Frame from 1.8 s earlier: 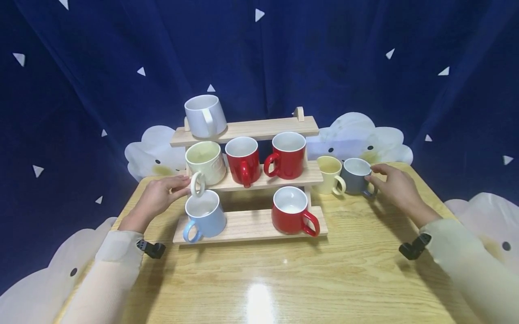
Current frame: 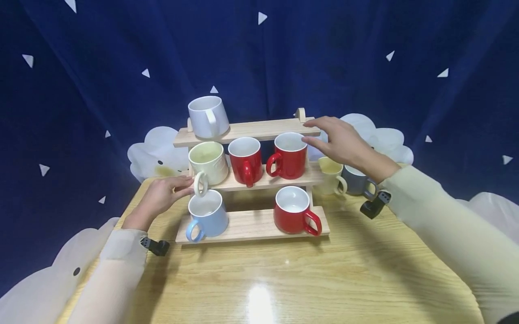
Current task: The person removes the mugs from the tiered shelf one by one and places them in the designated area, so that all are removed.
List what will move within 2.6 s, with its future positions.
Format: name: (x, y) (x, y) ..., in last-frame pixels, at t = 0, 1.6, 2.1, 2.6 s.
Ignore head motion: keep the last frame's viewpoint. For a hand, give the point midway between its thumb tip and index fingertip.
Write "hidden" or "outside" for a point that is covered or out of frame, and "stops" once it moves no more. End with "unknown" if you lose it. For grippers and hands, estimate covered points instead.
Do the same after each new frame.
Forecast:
right hand: (306, 133) (248, 125) (230, 123) (213, 122)

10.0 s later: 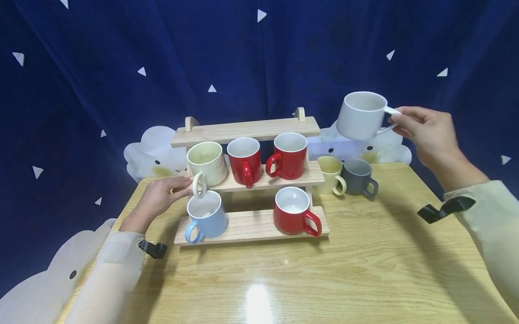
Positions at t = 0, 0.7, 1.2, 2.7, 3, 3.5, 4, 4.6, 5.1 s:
white ceramic mug: (362, 115) (386, 126) (398, 141) (401, 169) (396, 171) (394, 176) stops
right hand: (392, 115) (412, 130) (422, 146) (422, 175) (418, 178) (414, 183) stops

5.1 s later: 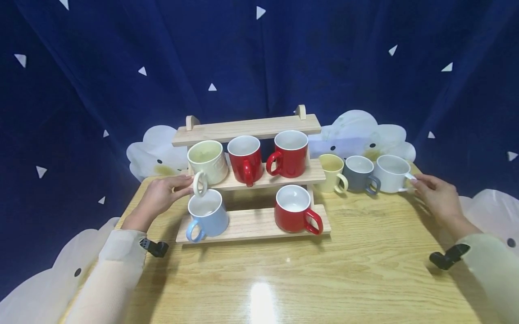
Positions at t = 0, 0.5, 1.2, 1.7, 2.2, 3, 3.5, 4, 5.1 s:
right hand: (415, 178) (411, 168) (384, 166) (367, 167) (344, 171) (306, 173) (288, 172) (273, 171) (277, 172)

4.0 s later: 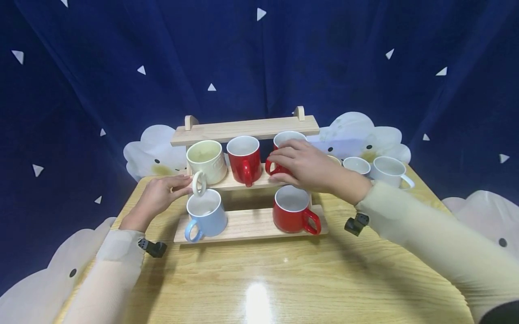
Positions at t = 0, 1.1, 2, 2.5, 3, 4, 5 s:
right hand: (272, 171) (276, 172) (292, 173) (303, 171) (311, 165) (315, 161) (316, 161)

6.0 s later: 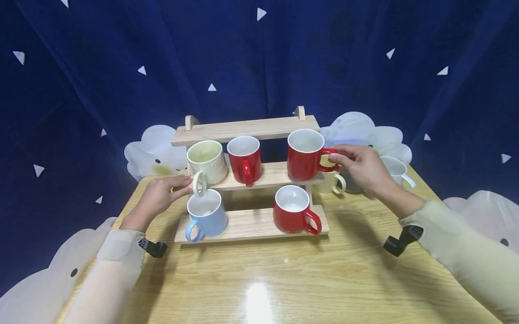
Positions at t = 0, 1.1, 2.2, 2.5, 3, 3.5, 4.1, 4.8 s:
tall red mug with white interior: (305, 154) (335, 144) (372, 140) (387, 138) (406, 139) (420, 142) (432, 149) (434, 159)
right hand: (330, 154) (363, 145) (401, 143) (415, 141) (431, 143) (444, 147) (454, 154) (456, 164)

